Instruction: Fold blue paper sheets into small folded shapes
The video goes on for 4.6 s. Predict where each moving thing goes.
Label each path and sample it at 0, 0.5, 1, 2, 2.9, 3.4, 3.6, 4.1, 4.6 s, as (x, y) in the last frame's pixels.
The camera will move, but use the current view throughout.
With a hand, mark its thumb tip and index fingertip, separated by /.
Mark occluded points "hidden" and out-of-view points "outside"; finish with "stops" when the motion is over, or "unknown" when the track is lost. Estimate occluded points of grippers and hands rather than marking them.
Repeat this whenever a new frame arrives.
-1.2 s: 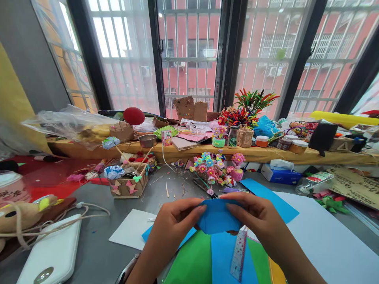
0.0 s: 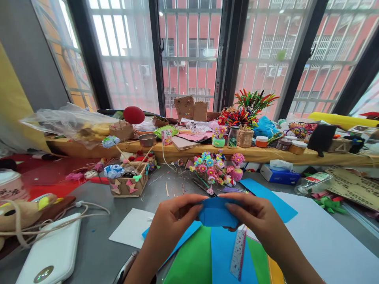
small folded blue paper: (217, 212) (216, 215) (215, 215) (215, 214) (216, 218) stops
left hand: (203, 208)/(209, 201) (208, 208)/(213, 203) (209, 206)/(210, 202) (210, 208)/(210, 201) (211, 209)/(210, 208) (211, 211)/(213, 210) (212, 215)/(214, 215) (210, 216)/(214, 218) (206, 209)/(207, 213)
right hand: (226, 205)/(218, 198) (228, 209)/(219, 205) (224, 216)/(216, 207) (222, 206)/(215, 204) (221, 204)/(216, 212) (221, 209)/(219, 218) (219, 215)/(216, 216) (219, 215)/(219, 217) (224, 212)/(226, 219)

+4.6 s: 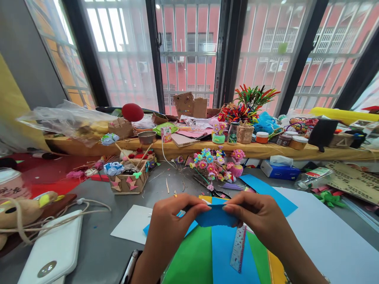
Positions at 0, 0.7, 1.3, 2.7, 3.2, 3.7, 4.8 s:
small folded blue paper: (216, 214) (215, 210) (209, 204) (209, 206) (202, 201) (203, 203) (212, 213)
left hand: (205, 204)/(206, 208) (203, 200)/(205, 207) (212, 197)/(197, 182) (217, 201)/(199, 182) (210, 194)/(193, 179) (207, 192)/(195, 181) (209, 203)/(207, 196)
right hand: (223, 207)/(225, 214) (228, 200)/(231, 209) (214, 210)/(216, 214) (213, 214)/(222, 225) (214, 217)/(216, 207) (223, 209)/(218, 204) (227, 208)/(226, 204)

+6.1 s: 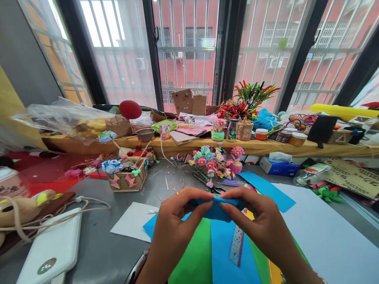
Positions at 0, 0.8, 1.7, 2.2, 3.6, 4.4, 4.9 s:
left hand: (209, 202)/(215, 200) (208, 200)/(210, 198) (207, 198)/(208, 199) (211, 203)/(214, 204) (207, 205)/(206, 212) (207, 197)/(206, 195) (210, 202)/(211, 203)
right hand: (224, 206)/(220, 200) (222, 204)/(219, 204) (221, 202)/(218, 202) (220, 205)/(218, 206) (218, 205)/(216, 212) (223, 194)/(220, 197) (222, 198)/(219, 204)

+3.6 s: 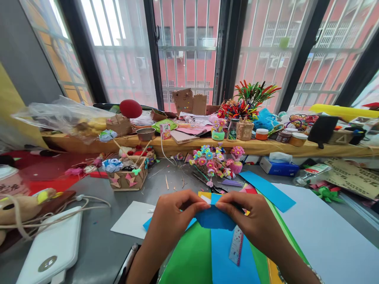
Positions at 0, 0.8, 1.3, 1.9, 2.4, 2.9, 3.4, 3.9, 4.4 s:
small folded blue paper: (214, 215) (213, 206) (213, 210) (214, 208) (216, 210) (211, 216) (213, 220) (215, 213) (217, 208)
left hand: (207, 204)/(206, 211) (207, 196)/(207, 194) (210, 201)/(211, 203) (208, 199)/(208, 205) (210, 200)/(210, 209) (214, 202)/(213, 207) (216, 204)/(215, 213) (210, 204)/(212, 216) (207, 200)/(205, 214)
right hand: (218, 204)/(216, 212) (224, 193)/(221, 197) (222, 197)/(219, 203) (234, 185)/(223, 199) (230, 188)/(231, 204) (220, 201)/(220, 203) (225, 192)/(228, 214) (222, 197)/(224, 201) (228, 188)/(230, 198)

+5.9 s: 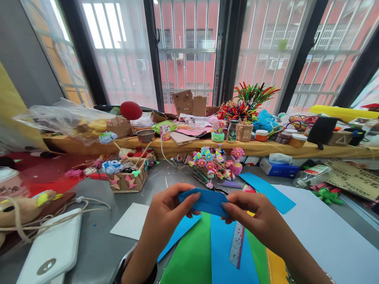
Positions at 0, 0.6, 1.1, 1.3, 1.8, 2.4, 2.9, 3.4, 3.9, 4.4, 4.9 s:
small folded blue paper: (206, 202) (211, 206) (211, 205) (212, 205) (213, 205) (213, 203) (211, 205) (211, 207) (209, 199) (217, 219) (217, 222)
left hand: (200, 196)/(197, 195) (206, 195)/(212, 204) (208, 199)/(211, 199) (211, 203)/(213, 202) (212, 204)/(213, 202) (213, 202)/(214, 198) (212, 201)/(213, 202) (212, 201)/(213, 203) (205, 191)/(192, 175) (217, 207)/(202, 180) (218, 208)/(201, 181)
right hand: (222, 206)/(224, 218) (225, 202)/(215, 197) (225, 210)/(215, 196) (224, 204)/(214, 195) (221, 202)/(217, 206) (221, 201)/(214, 195) (217, 204)/(212, 200) (218, 201)/(212, 203) (217, 201)/(209, 199) (217, 202)/(214, 204) (215, 204)/(216, 210)

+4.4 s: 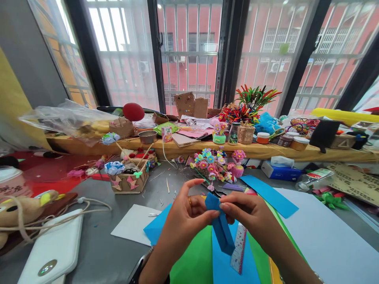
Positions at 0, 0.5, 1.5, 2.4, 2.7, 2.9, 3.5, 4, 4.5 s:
small folded blue paper: (220, 222) (220, 225) (212, 214) (212, 215) (216, 223) (217, 225) (219, 225) (220, 225) (215, 216)
left hand: (220, 210)/(204, 183) (221, 211)/(204, 183) (211, 204)/(198, 182) (222, 208)/(205, 185) (226, 215)/(205, 181) (226, 215)/(203, 179) (228, 219)/(204, 179) (227, 218)/(206, 180) (221, 206)/(205, 181)
right hand: (220, 205)/(216, 207) (218, 207)/(219, 213) (213, 217)/(217, 223) (213, 221)/(219, 225) (219, 205)/(219, 214) (217, 205)/(218, 214) (214, 204)/(217, 215) (215, 205)/(219, 214) (221, 195)/(222, 208)

